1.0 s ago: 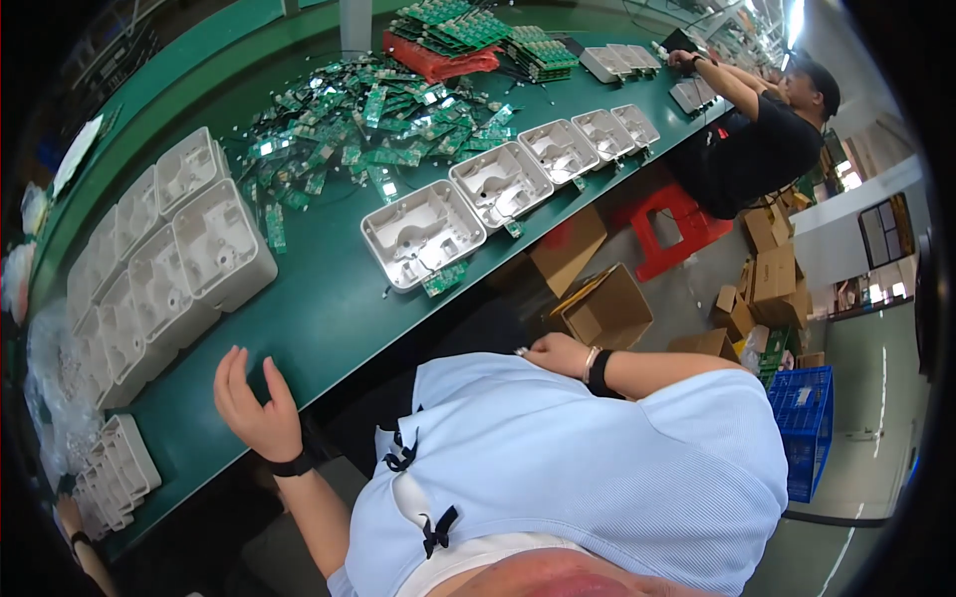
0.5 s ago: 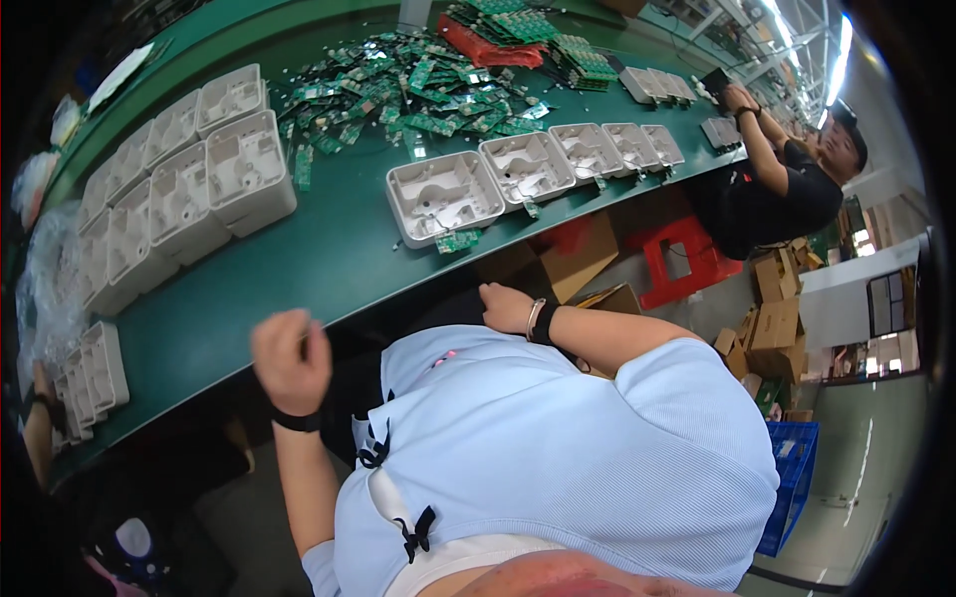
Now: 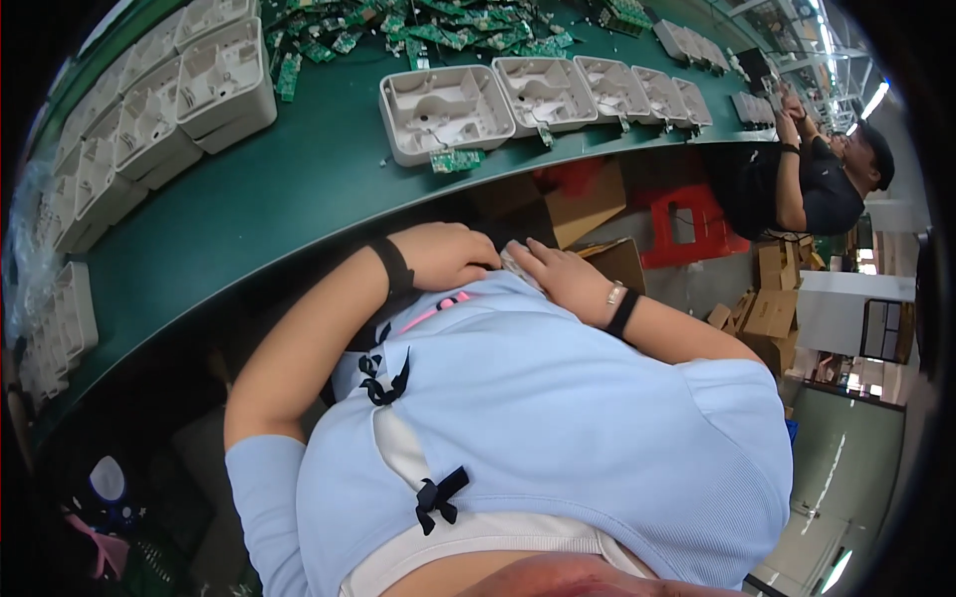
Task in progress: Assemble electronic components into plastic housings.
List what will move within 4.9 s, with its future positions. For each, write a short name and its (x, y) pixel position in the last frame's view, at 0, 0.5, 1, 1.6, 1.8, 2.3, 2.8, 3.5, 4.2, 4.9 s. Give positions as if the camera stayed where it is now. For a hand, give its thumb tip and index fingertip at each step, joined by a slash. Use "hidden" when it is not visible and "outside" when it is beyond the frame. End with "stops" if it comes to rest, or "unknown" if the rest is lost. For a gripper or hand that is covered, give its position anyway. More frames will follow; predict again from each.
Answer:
smartphone: (518, 269) (555, 269) (559, 251) (550, 255) (552, 258) hidden hidden hidden hidden hidden
left hand: (482, 276)/(496, 264) (496, 276)/(488, 267) (488, 262)/(486, 265) (483, 263)/(487, 265) (485, 261)/(488, 264) (526, 246)/(519, 240) (516, 244)/(514, 236) (216, 341)/(201, 325) (150, 283)/(136, 282) (339, 457)/(345, 438)
right hand: (522, 287)/(518, 264) (550, 271)/(539, 267) (573, 230)/(537, 248) (564, 240)/(534, 254) (566, 242)/(536, 256) (532, 261)/(521, 245) (526, 263)/(510, 243) (528, 237)/(524, 220) (451, 277)/(433, 261) (538, 257)/(526, 249)

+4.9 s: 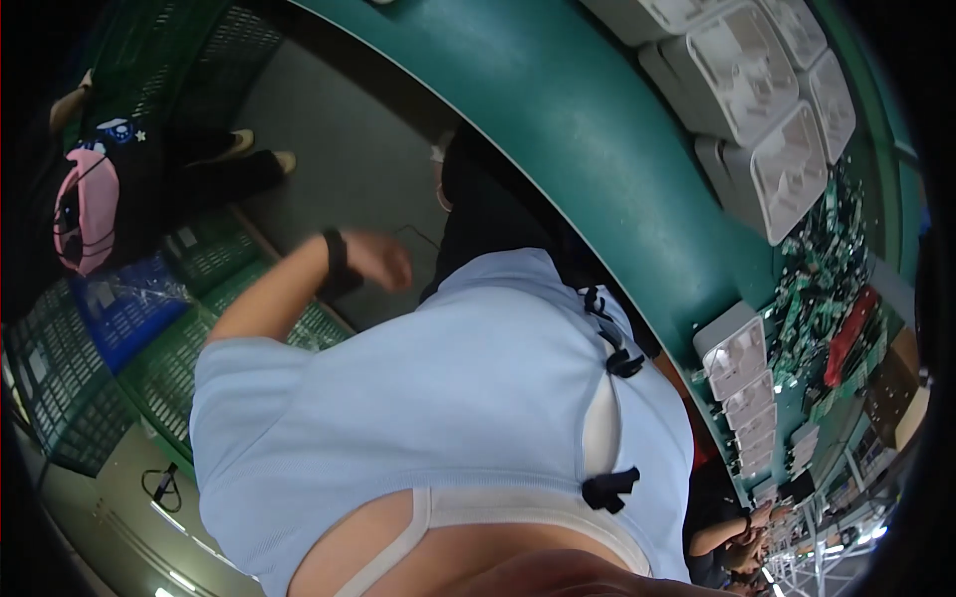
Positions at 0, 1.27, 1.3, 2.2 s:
left hand: (396, 298)/(411, 286) (315, 218)/(325, 174) (282, 229)/(291, 185) (105, 175)/(133, 120)
right hand: (620, 354)/(624, 341) (555, 468)/(558, 438) (557, 480)/(560, 452) (363, 82)/(351, 52)

